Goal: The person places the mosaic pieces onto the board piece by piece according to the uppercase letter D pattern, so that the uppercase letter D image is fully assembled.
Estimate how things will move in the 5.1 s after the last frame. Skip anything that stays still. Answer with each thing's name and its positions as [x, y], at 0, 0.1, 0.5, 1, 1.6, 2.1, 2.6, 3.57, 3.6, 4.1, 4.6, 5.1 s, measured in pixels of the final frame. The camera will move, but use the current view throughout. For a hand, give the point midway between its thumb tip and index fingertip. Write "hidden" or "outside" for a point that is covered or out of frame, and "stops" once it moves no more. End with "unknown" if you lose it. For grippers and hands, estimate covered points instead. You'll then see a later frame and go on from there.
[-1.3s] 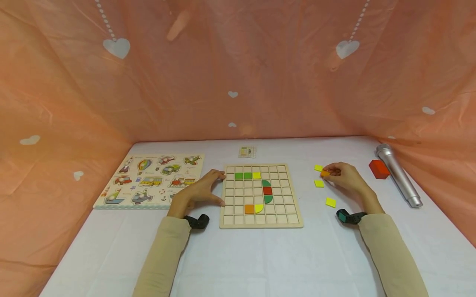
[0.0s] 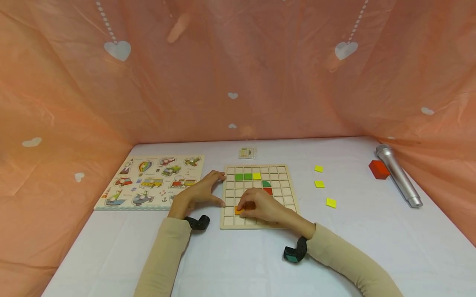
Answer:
yellow square tile: [318, 168] [318, 168] [318, 168] [318, 168] [318, 168] [318, 168] [295, 170] [240, 198] stops
right hand: [236, 214] [236, 214] [237, 214] [248, 189] [306, 166] [313, 168] [290, 171] [235, 199] [234, 200] [234, 204] [249, 188] [288, 179]

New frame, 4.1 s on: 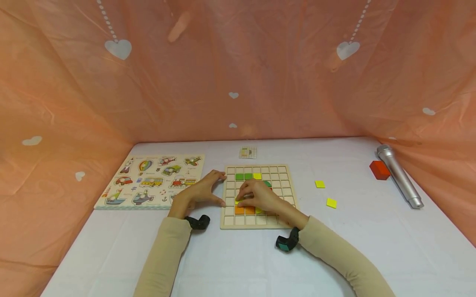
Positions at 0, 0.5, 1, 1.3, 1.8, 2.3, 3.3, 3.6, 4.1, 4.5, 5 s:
yellow square tile: [320, 184] [320, 184] [320, 184] [320, 184] [319, 183] [309, 179] [240, 192] stops
right hand: [234, 204] [249, 188] [289, 179] [307, 178] [315, 182] [304, 181] [236, 193] [234, 194] [241, 188] [278, 180] [313, 193]

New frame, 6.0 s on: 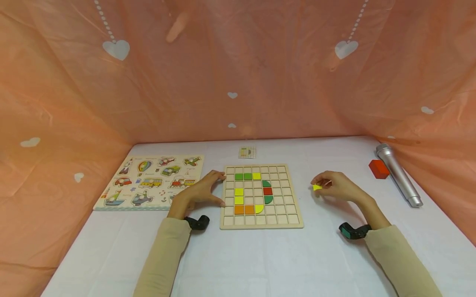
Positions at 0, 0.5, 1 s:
yellow square tile: [317, 187] [258, 174] hidden
right hand: [311, 189] [255, 175] unknown

